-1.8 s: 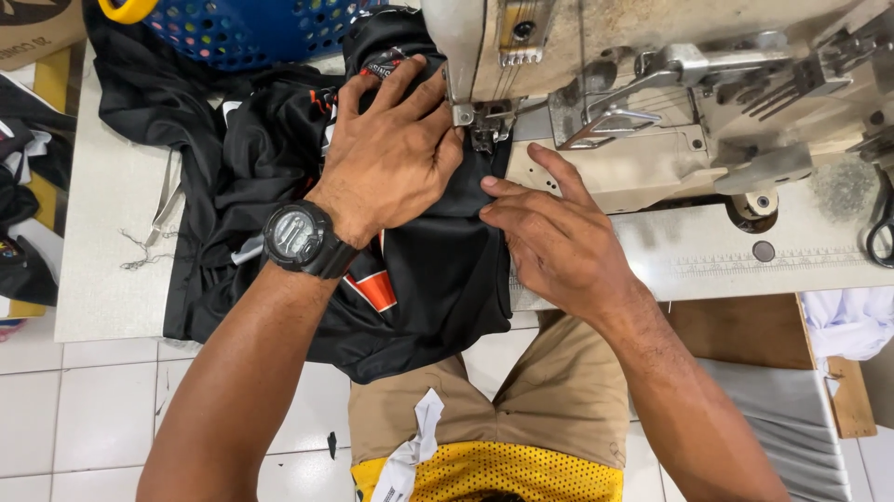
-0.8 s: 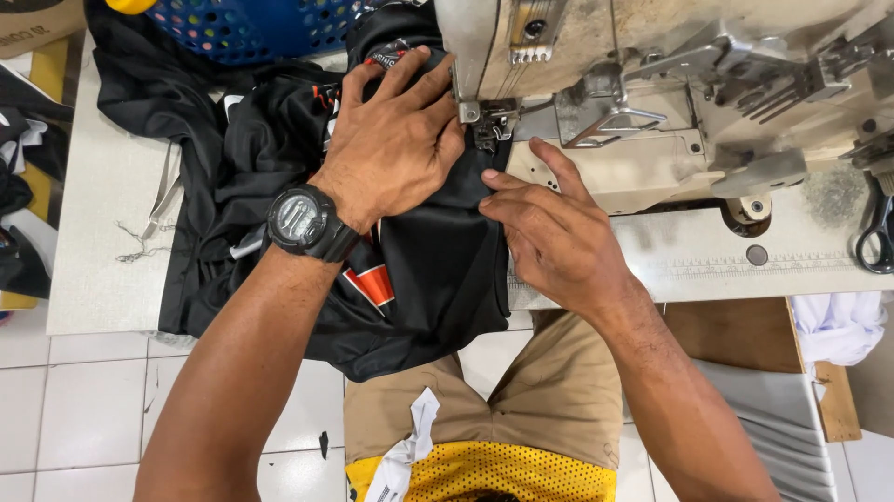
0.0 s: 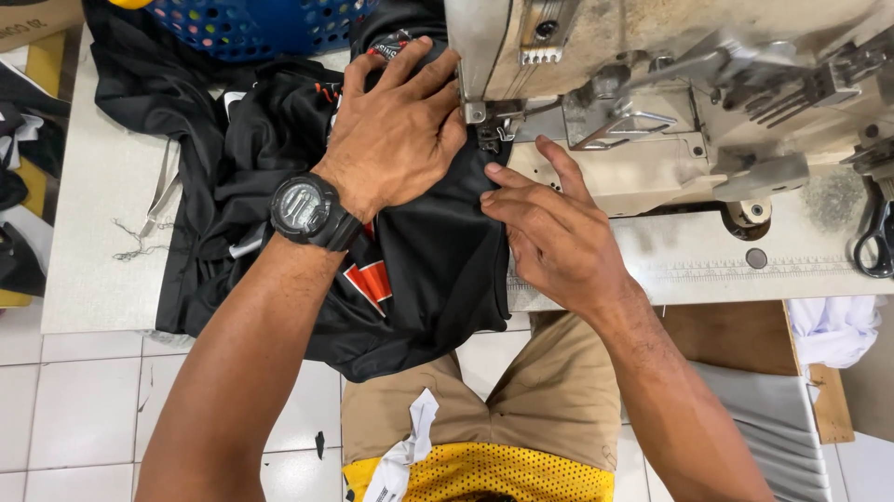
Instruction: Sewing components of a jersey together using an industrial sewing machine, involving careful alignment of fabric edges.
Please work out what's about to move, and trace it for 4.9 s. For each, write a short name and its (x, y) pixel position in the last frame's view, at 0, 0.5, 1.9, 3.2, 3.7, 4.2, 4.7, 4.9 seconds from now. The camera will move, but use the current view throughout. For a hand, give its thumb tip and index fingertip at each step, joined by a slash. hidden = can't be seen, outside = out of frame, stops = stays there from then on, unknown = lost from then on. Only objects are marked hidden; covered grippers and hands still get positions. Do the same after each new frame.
black jersey with orange number: (342, 204) (342, 201) (344, 199) (309, 223) (322, 224) (339, 219) (306, 218) (308, 207)
left hand: (459, 113)/(465, 90) (458, 107)/(468, 82) (456, 93)/(473, 56) (358, 155)/(331, 112) (262, 330)/(232, 320) (386, 341)/(365, 270) (344, 363)/(433, 303) (324, 342)/(422, 319)
right hand: (508, 204)/(491, 214) (507, 205)/(490, 215) (507, 189)/(485, 199) (502, 233)/(498, 212) (488, 306)/(499, 299) (473, 335)/(477, 308) (517, 266)/(518, 238) (491, 196)/(479, 175)

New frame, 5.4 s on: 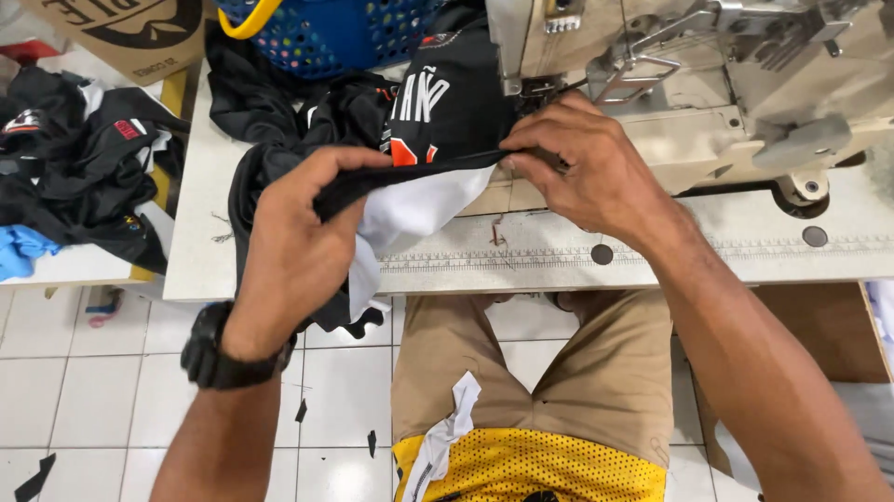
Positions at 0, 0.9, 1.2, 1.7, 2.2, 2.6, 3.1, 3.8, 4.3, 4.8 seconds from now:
black jersey with orange number: (356, 156) (374, 153) (372, 157) (383, 175) (378, 171) (384, 166) (385, 164) (394, 176) stops
left hand: (354, 203)/(389, 161) (434, 186)/(416, 193) (437, 203)/(447, 198) (498, 274)/(506, 265) (504, 180)/(503, 167) (501, 183)/(515, 156) (505, 209)/(529, 174) (537, 147)/(530, 69) (540, 163)/(527, 94) (521, 181)/(523, 149)
right hand: (502, 162)/(501, 145) (503, 160)/(494, 143) (501, 163)/(500, 148) (511, 225)/(503, 221) (525, 231)/(521, 232) (523, 236)/(519, 235) (521, 242)/(517, 239) (534, 236)/(527, 236) (542, 235)/(539, 237) (542, 241)/(536, 242)

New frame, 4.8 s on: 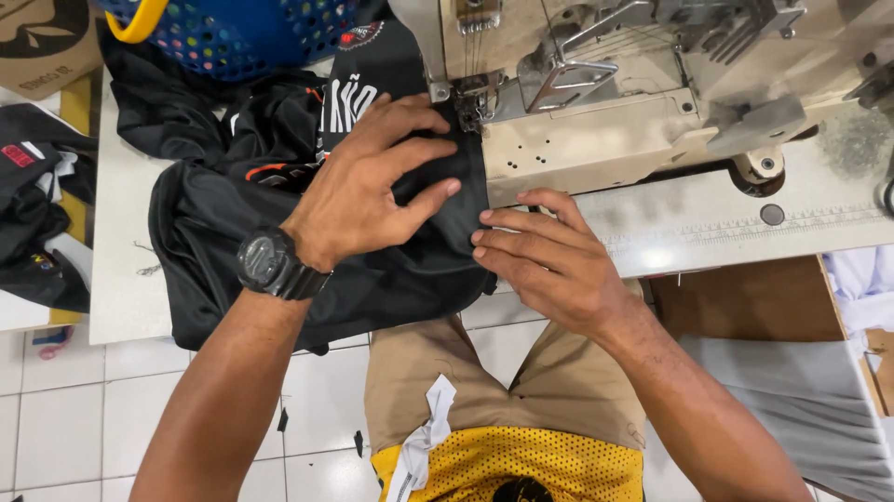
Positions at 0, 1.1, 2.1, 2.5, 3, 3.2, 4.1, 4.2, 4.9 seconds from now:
left hand: (460, 189)/(459, 154) (448, 191)/(460, 155) (421, 99)/(434, 81) (443, 116)/(433, 119) (441, 116)/(433, 121) (442, 114)/(436, 118) (441, 102)/(458, 73) (442, 98)/(457, 71) (437, 86)/(456, 60)
right hand: (486, 257)/(480, 259) (472, 235)/(465, 236) (481, 246)/(478, 252) (480, 242)/(480, 247) (481, 239)/(478, 247) (477, 236)/(475, 245) (479, 227)/(471, 235) (481, 225)/(471, 233) (482, 208)/(475, 216)

